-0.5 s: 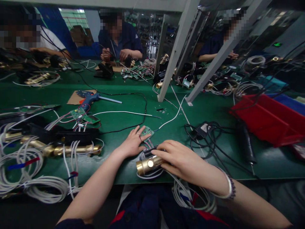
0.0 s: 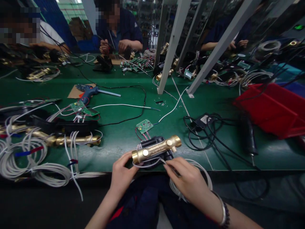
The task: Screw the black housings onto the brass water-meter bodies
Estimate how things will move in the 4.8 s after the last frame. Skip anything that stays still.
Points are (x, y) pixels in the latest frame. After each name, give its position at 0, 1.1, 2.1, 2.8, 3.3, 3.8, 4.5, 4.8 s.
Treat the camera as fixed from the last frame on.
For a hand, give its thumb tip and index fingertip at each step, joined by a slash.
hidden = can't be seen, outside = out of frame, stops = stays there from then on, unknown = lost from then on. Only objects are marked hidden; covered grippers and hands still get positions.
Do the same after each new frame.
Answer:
small black plastic cable clamp: (160, 102) (160, 102) (160, 102) (160, 102) (160, 102) (156, 101) (176, 136) (157, 160)
left hand: (138, 161)/(138, 154) (154, 165)/(146, 145) (154, 165)/(147, 144) (153, 164)/(147, 144) (152, 162)/(144, 143) (150, 163)/(145, 141) (150, 158)/(143, 144) (152, 162)/(140, 156)
right hand: (168, 166)/(165, 165) (160, 173)/(154, 172) (168, 167)/(159, 165) (164, 173)/(157, 173) (181, 145)/(175, 149) (154, 105)/(155, 103) (174, 139)/(169, 129) (166, 168)/(161, 169)

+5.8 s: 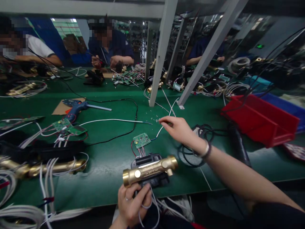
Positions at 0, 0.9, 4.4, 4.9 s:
black electric screwdriver: (239, 145) (239, 145) (200, 186) (209, 187)
left hand: (144, 187)/(148, 185) (147, 188)/(148, 185) (110, 185)/(123, 185) (151, 117)/(148, 118)
right hand: (163, 125)/(158, 123) (168, 156)/(166, 157) (153, 188)/(149, 167) (175, 199)/(171, 172)

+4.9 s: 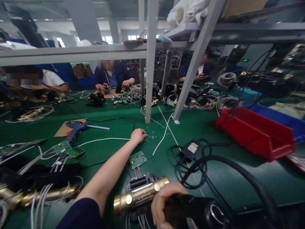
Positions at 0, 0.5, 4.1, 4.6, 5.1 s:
brass water meter with black housing, circuit board and cables: (142, 194) (142, 194) (116, 177) (96, 204) (106, 185)
black electric screwdriver: (198, 213) outside hidden hidden hidden
left hand: (148, 134)/(146, 134) (136, 142)/(138, 142) (105, 183)/(106, 177) (97, 200)/(102, 190) (104, 189)/(103, 191)
right hand: (160, 228)/(158, 196) outside/(171, 203) (220, 161)/(218, 150) (128, 165)/(123, 164) (105, 156)/(110, 144)

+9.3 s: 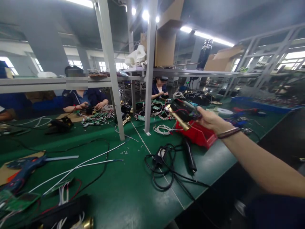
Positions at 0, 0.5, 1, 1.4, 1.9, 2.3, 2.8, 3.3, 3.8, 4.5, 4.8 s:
brass water meter with black housing, circuit board and cables: (182, 114) (163, 147) (135, 197) (137, 212) (134, 205) (135, 206) (136, 190) (134, 187) (131, 195) (131, 198) (129, 196)

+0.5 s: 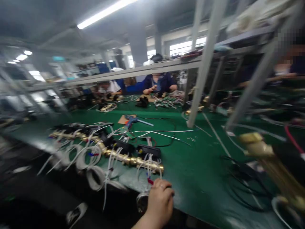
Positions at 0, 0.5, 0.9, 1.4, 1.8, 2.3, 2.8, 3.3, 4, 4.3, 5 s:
brass water meter with black housing, circuit board and cables: (269, 150) (201, 174) (206, 184) (206, 178) (210, 178) (213, 167) (206, 165) (203, 169) (209, 169) (204, 168) (255, 210)
left hand: (167, 195)/(174, 195) (185, 195)/(183, 178) (184, 166)/(184, 161) (203, 190)/(182, 157) (205, 191)/(190, 160) (201, 177)/(195, 166) (203, 160)/(200, 157) (197, 158)/(190, 153) (199, 168)/(197, 164) (196, 166)/(193, 163) (231, 215)/(225, 194)

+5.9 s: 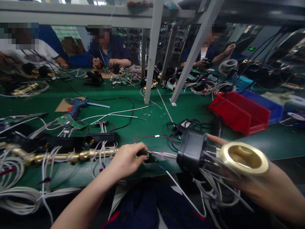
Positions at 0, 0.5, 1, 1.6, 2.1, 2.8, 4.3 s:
brass water meter with black housing, circuit board and cables: (217, 159) (201, 175) (203, 185) (163, 152) (181, 153) (176, 157) (189, 179)
left hand: (145, 157)/(147, 156) (138, 141)/(150, 138) (132, 134)/(142, 130) (132, 145)/(143, 140) (129, 147)/(131, 141) (159, 158)/(159, 165) (144, 136)/(150, 132)
right hand: (214, 168)/(208, 147) (212, 174)/(196, 170) (227, 204)/(204, 198) (176, 155)/(171, 154) (183, 147)/(181, 144) (178, 151)/(176, 149) (200, 182)/(187, 179)

